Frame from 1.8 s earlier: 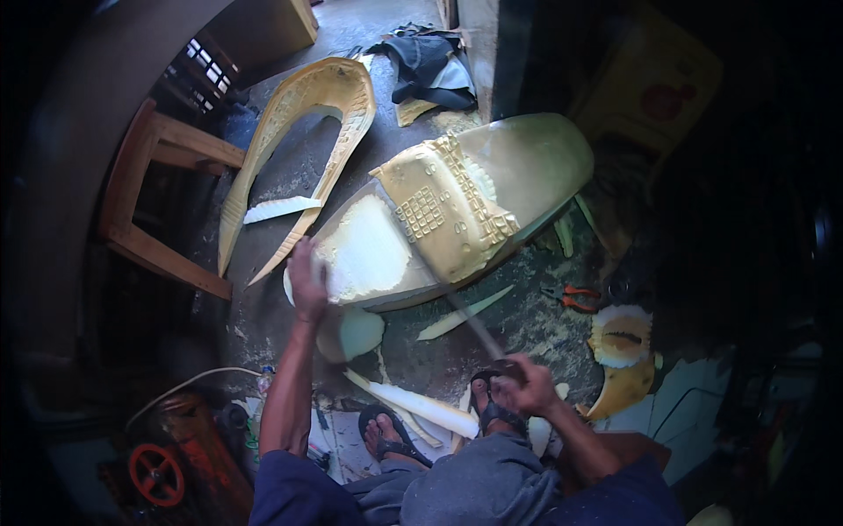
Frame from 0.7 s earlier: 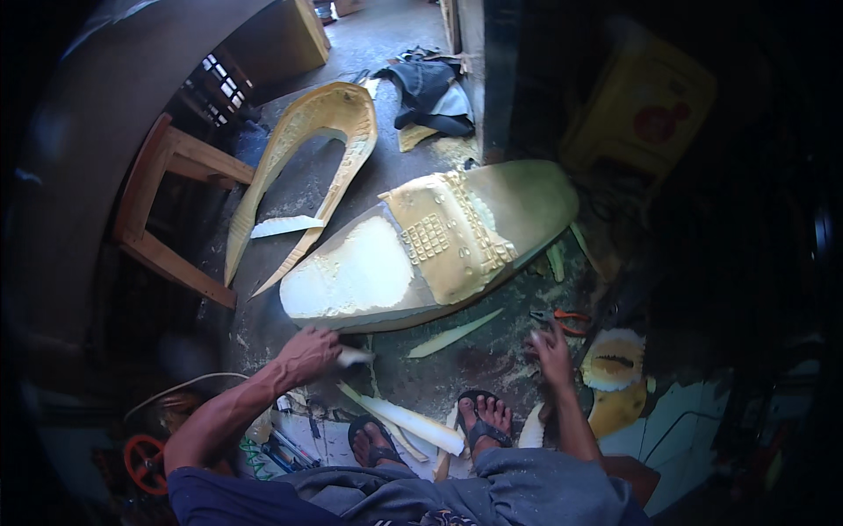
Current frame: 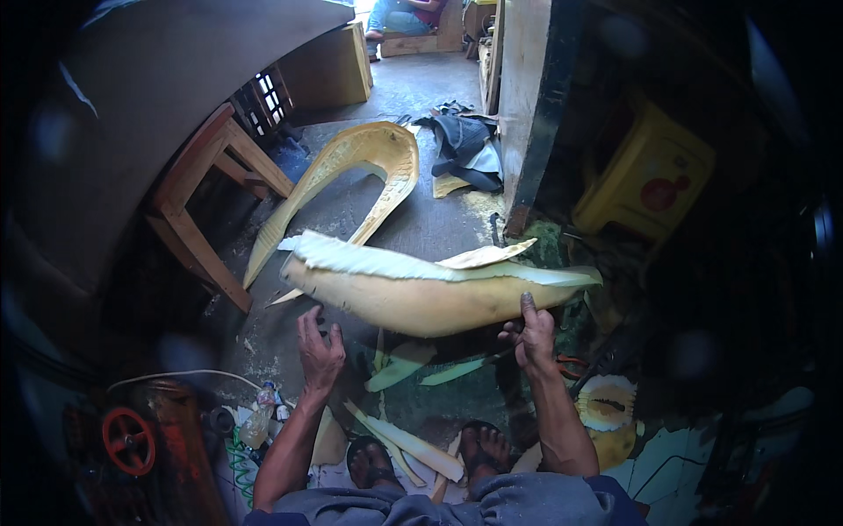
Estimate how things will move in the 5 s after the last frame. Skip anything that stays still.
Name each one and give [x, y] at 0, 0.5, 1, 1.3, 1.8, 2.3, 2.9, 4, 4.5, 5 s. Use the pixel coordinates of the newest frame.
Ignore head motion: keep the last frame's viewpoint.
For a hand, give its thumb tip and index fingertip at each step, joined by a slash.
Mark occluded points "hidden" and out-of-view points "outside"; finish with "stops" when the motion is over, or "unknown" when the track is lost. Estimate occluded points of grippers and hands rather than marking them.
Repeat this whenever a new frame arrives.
foam motorcycle seat: [435, 289] [434, 312] [433, 313] [437, 313] [432, 310] [439, 314] [436, 314] [451, 314] [444, 346] [440, 345]
left hand: [334, 326]/[319, 311] [328, 296]/[311, 265] [308, 305]/[295, 279] [304, 298]/[293, 274] [288, 288]/[281, 273] [301, 274]/[307, 276] [290, 296]/[300, 296] [286, 308]/[294, 304] [289, 345]/[285, 337] [297, 339]/[289, 329]
right hand: [530, 291]/[515, 298] [535, 316]/[519, 325] [527, 313]/[509, 330] [528, 313]/[510, 329] [530, 314]/[513, 328] [527, 321]/[510, 336] [513, 323]/[496, 340] [509, 337]/[494, 351] [477, 411]/[475, 408] [487, 403]/[481, 410]

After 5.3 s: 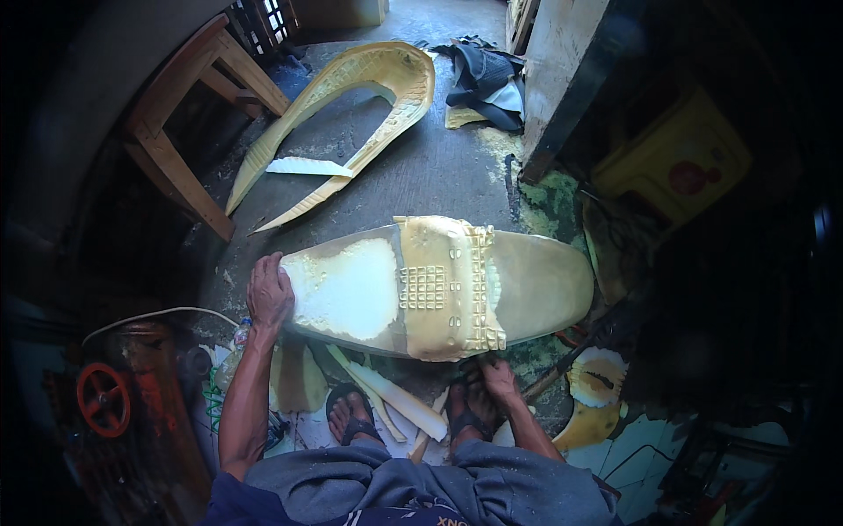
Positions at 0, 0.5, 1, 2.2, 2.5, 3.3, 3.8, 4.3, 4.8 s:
foam motorcycle seat: [437, 288] [444, 266] [440, 260] [431, 265] stops
U-shaped yellow foam piece: [369, 70] [369, 70] [369, 70] [256, 74] [246, 100] [293, 265] [404, 250] [460, 263] [390, 277]
left hand: [282, 272]/[278, 254] [311, 308]/[294, 296] [320, 331]/[302, 321] [155, 104]/[168, 101] unknown
right hand: [477, 354]/[471, 364] [508, 312]/[497, 317] [467, 329]/[488, 307] [464, 347]/[462, 335] [440, 289]/[482, 200] [246, 254]/[237, 141] [486, 249]/[435, 238] [478, 283]/[429, 275] [401, 310]/[405, 202]

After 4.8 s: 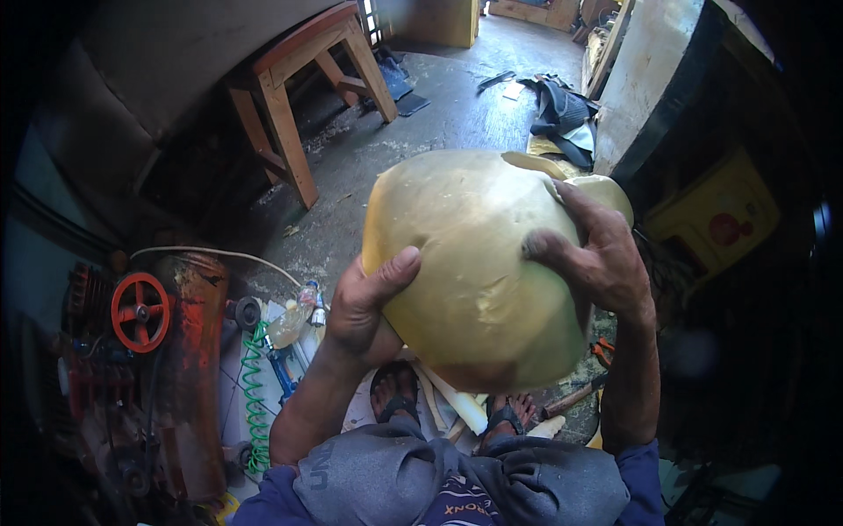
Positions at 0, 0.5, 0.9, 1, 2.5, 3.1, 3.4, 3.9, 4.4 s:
U-shaped yellow foam piece: [474, 263] [420, 299] [410, 299] [409, 300] [424, 332] [416, 318] [416, 321] [413, 318] [359, 112]
left hand: [386, 244]/[435, 223] [380, 299]/[371, 282] [373, 303]/[352, 289] [368, 303]/[344, 282] [433, 299]/[430, 266] [372, 294]/[341, 290] [386, 310]/[355, 302] [378, 309]/[382, 292] [351, 221]/[319, 160]
right hand: [535, 250]/[533, 185] [433, 313]/[467, 295] [426, 321]/[460, 304] [426, 321]/[459, 304] [498, 346]/[520, 347] [501, 350]/[521, 350] [503, 349]/[524, 349] [499, 354]/[516, 338] [596, 229]/[623, 191]

